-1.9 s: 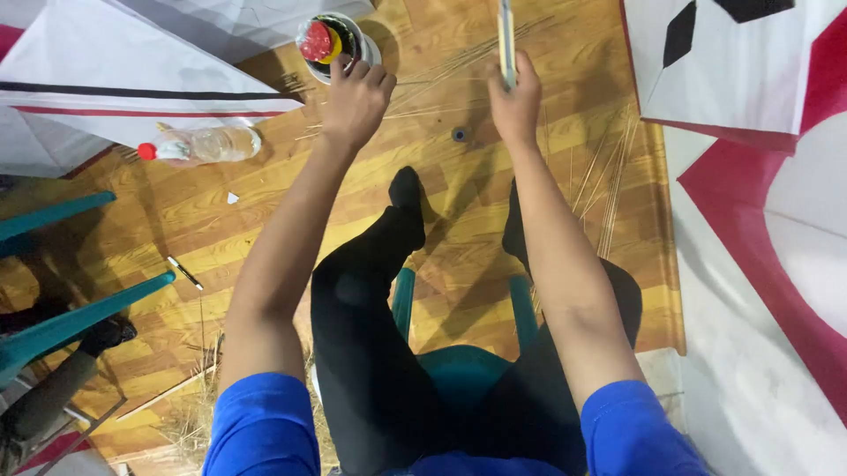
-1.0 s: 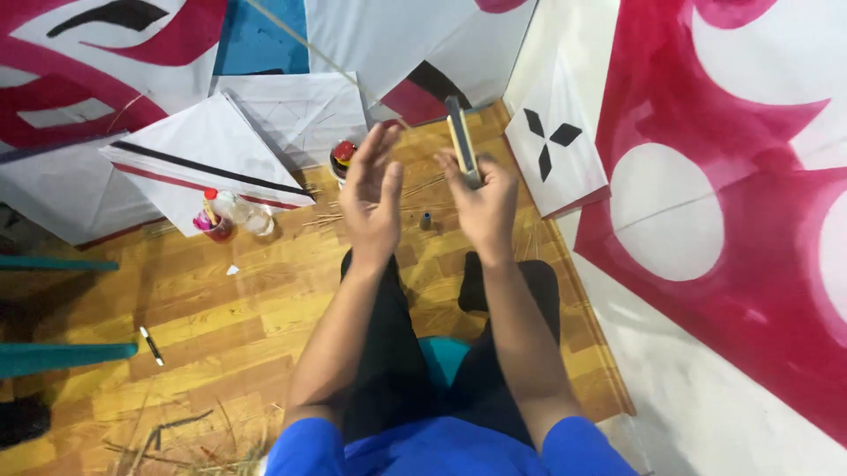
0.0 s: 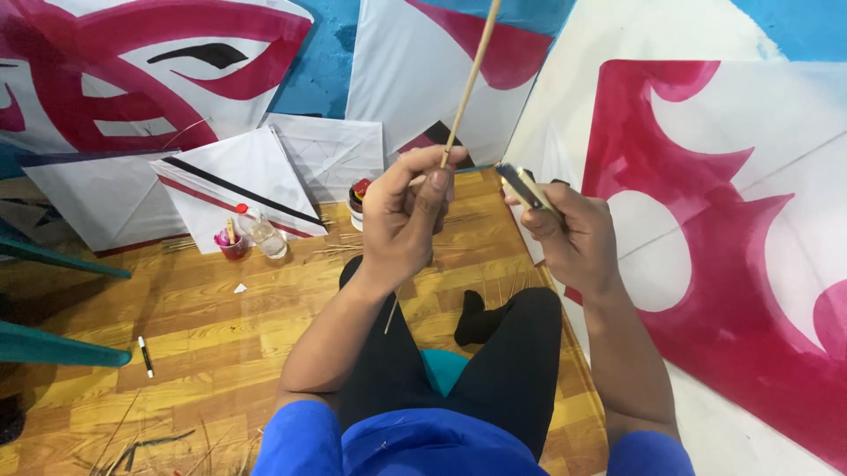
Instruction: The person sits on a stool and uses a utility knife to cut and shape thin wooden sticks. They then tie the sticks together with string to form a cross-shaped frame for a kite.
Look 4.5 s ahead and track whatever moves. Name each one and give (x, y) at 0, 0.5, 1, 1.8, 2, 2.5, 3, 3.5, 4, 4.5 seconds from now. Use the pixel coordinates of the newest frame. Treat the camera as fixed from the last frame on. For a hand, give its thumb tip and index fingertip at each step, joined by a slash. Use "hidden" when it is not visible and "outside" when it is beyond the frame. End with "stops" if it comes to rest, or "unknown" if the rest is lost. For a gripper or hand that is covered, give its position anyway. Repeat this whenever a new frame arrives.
cream utility knife: (528, 190) (526, 194) (514, 181) (504, 187) (502, 184) (496, 193) (496, 202) (493, 194) (506, 183) (502, 199)
thin bamboo stick: (446, 153) (453, 164) (459, 166) (474, 175) (477, 173) (483, 180) (490, 189) (486, 182) (497, 177) (503, 188)
left hand: (435, 175)/(457, 151) (444, 183)/(458, 163) (451, 192)/(460, 173) (462, 198)/(469, 183) (466, 198)/(472, 179) (470, 202)/(478, 182) (476, 211)/(487, 193) (472, 199)/(481, 196) (475, 194)/(492, 182) (479, 203)/(494, 189)
right hand: (524, 211)/(511, 203) (519, 205)/(511, 210) (511, 193)/(499, 175) (499, 189)/(482, 178) (498, 188)/(478, 174) (498, 195)/(481, 190) (499, 204)/(485, 204) (494, 195)/(478, 197) (512, 184)/(486, 173) (509, 207)/(486, 199)

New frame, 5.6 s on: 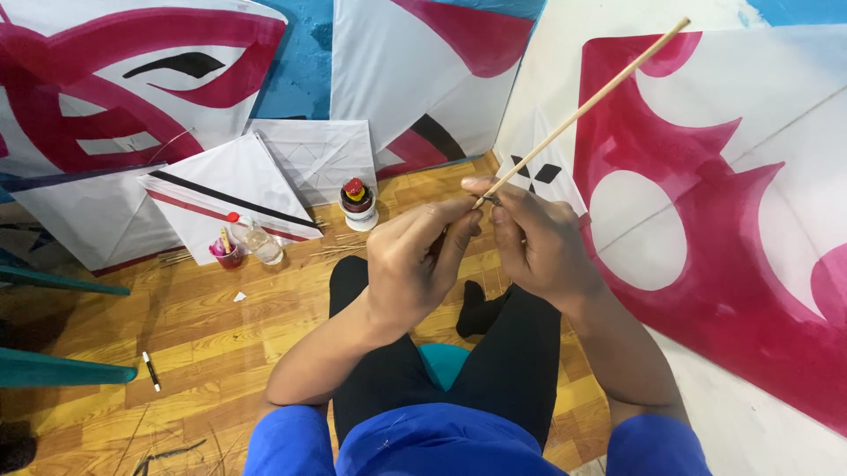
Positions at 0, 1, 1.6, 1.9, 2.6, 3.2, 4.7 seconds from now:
cream utility knife: (494, 201) (516, 197) (512, 207) (520, 205) (519, 218) (529, 220) (514, 218)
thin bamboo stick: (486, 197) (506, 196) (508, 201) (514, 200) (519, 212) (529, 212) (515, 210)
left hand: (472, 213)/(479, 209) (495, 208)/(508, 207) (495, 221)/(506, 217) (499, 217)/(515, 209) (499, 227)/(517, 221) (505, 231)/(522, 222) (505, 224)/(509, 225)
right hand: (499, 201)/(472, 176) (526, 201)/(494, 176) (519, 211)/(488, 180) (524, 208)/(495, 178) (523, 218)/(493, 183) (530, 222)/(500, 187) (516, 222)/(488, 194)

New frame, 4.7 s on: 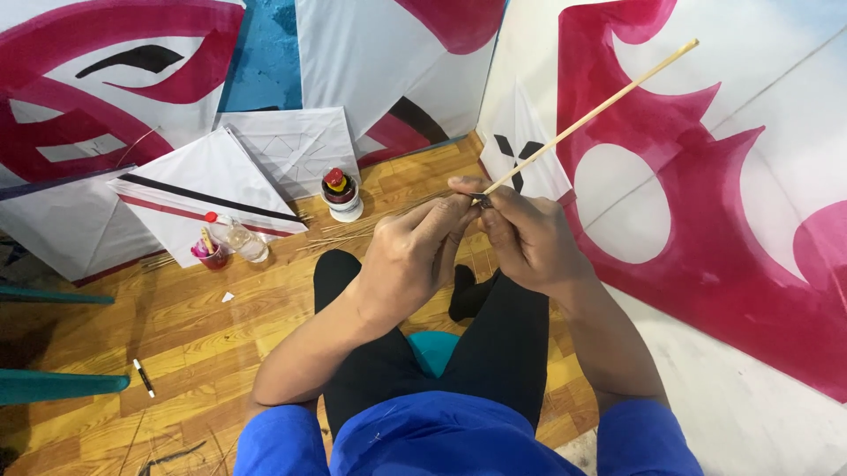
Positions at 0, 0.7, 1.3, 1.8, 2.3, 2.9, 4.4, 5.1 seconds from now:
left hand: (475, 210)/(480, 211) (476, 208)/(486, 202) (478, 210)/(490, 198) (478, 216)/(495, 198) (470, 222)/(489, 205) (477, 219)/(486, 208) (475, 216)/(490, 205) (472, 220)/(494, 210)
right hand: (487, 206)/(456, 179) (493, 202)/(465, 178) (502, 198)/(474, 179) (497, 199)/(468, 176) (495, 204)/(466, 176) (492, 206)/(459, 172) (498, 210)/(464, 179) (496, 211)/(460, 180)

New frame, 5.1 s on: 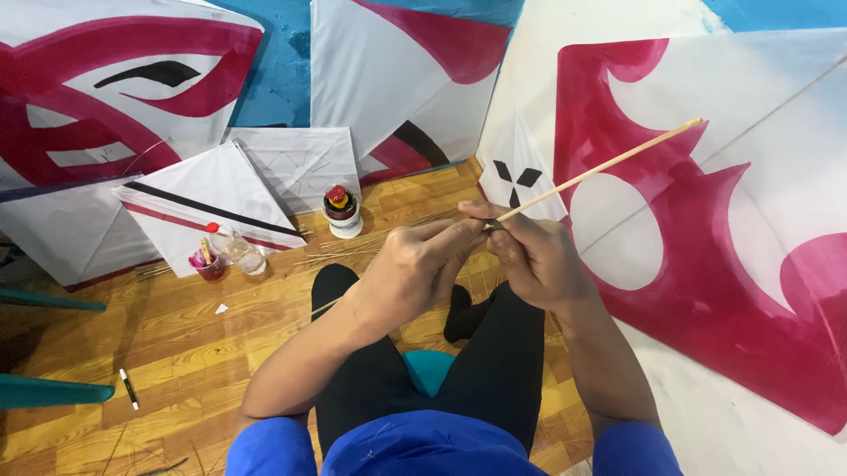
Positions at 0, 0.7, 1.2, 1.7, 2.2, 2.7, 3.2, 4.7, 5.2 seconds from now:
cream utility knife: (494, 225) (507, 224) (505, 228) (505, 225) (501, 226) (508, 227) (509, 228) (504, 244) (499, 243)
thin bamboo stick: (495, 221) (509, 220) (509, 224) (508, 222) (509, 223) (511, 223) (511, 224) (508, 239) (505, 239)
left hand: (478, 237)/(498, 228) (478, 233)/(490, 231) (478, 240)/(496, 235) (482, 238)/(495, 234) (489, 239)/(493, 237) (490, 236)/(495, 238) (489, 237)/(501, 233) (485, 256)/(488, 257) (484, 253)/(489, 256)
right hand: (500, 229)/(467, 199) (507, 227)/(482, 188) (505, 232)/(480, 199) (505, 232)/(475, 197) (503, 237)/(486, 201) (510, 229)/(487, 215) (512, 226)/(490, 204) (499, 242)/(470, 213) (492, 243)/(465, 212)

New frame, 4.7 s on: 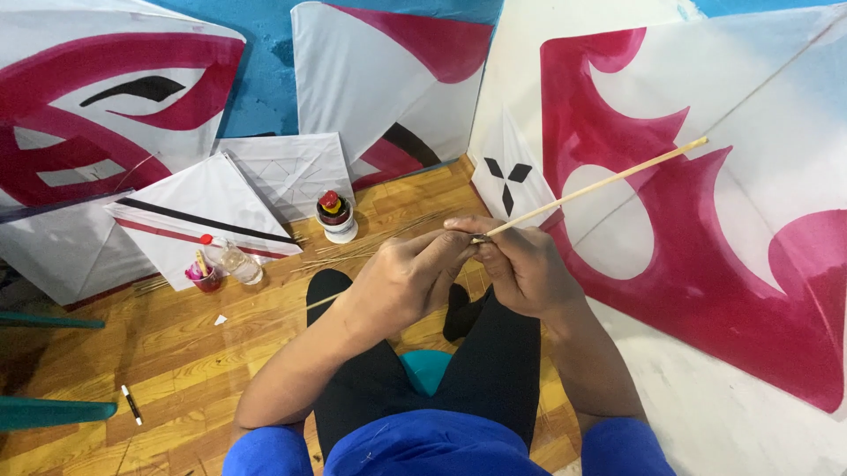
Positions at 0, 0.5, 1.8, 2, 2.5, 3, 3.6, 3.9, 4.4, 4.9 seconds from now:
cream utility knife: (483, 239) (479, 239) (488, 225) (484, 227) (481, 235) (475, 233) (473, 228) (473, 223) (471, 221) (479, 217)
thin bamboo stick: (488, 234) (485, 235) (484, 222) (484, 223) (487, 230) (482, 227) (478, 222) (474, 217) (471, 213) (467, 209)
left hand: (466, 252)/(470, 253) (464, 249)/(470, 252) (467, 239)/(475, 237) (467, 241)/(475, 238) (466, 247)/(473, 246) (463, 242)/(468, 249) (467, 238)/(473, 239) (466, 229)/(473, 230) (462, 226)/(469, 225) (453, 223)/(463, 219)
right hand: (478, 238)/(448, 210) (472, 239)/(445, 209) (493, 234)/(468, 211) (487, 235)/(463, 211) (478, 234)/(451, 208) (475, 237)/(450, 209) (475, 232)/(453, 209) (471, 229)/(457, 215) (467, 222)/(449, 207) (488, 224)/(468, 212)

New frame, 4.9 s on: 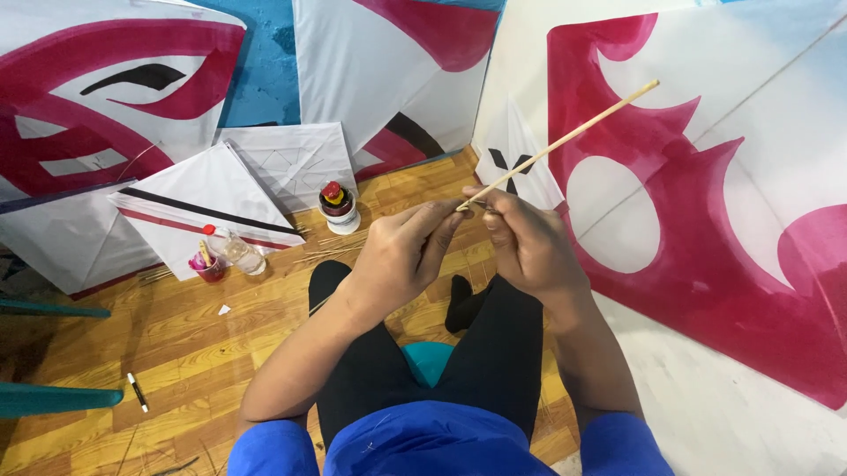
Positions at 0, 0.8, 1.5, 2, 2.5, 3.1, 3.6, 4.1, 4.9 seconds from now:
cream utility knife: (483, 209) (473, 209) (476, 223) (475, 217) (475, 193) (493, 199) (487, 203) (496, 192) (515, 149)
thin bamboo stick: (471, 201) (473, 200) (480, 217) (476, 206) (476, 185) (489, 195) (489, 195) (473, 171) (431, 131)
left hand: (456, 215)/(467, 211) (461, 213)/(472, 208) (463, 230)/(465, 231) (465, 220)/(470, 220) (464, 197)/(474, 200) (480, 203)/(489, 204) (479, 204)/(486, 210) (463, 172)/(477, 178) (426, 140)/(443, 142)
right hand: (493, 216)/(472, 204) (476, 210)/(468, 206) (475, 225)/(454, 210) (474, 218)/(462, 209) (475, 196)/(465, 178) (492, 208)/(469, 184) (486, 207)/(464, 185) (490, 203)/(486, 167) (507, 153)/(501, 126)

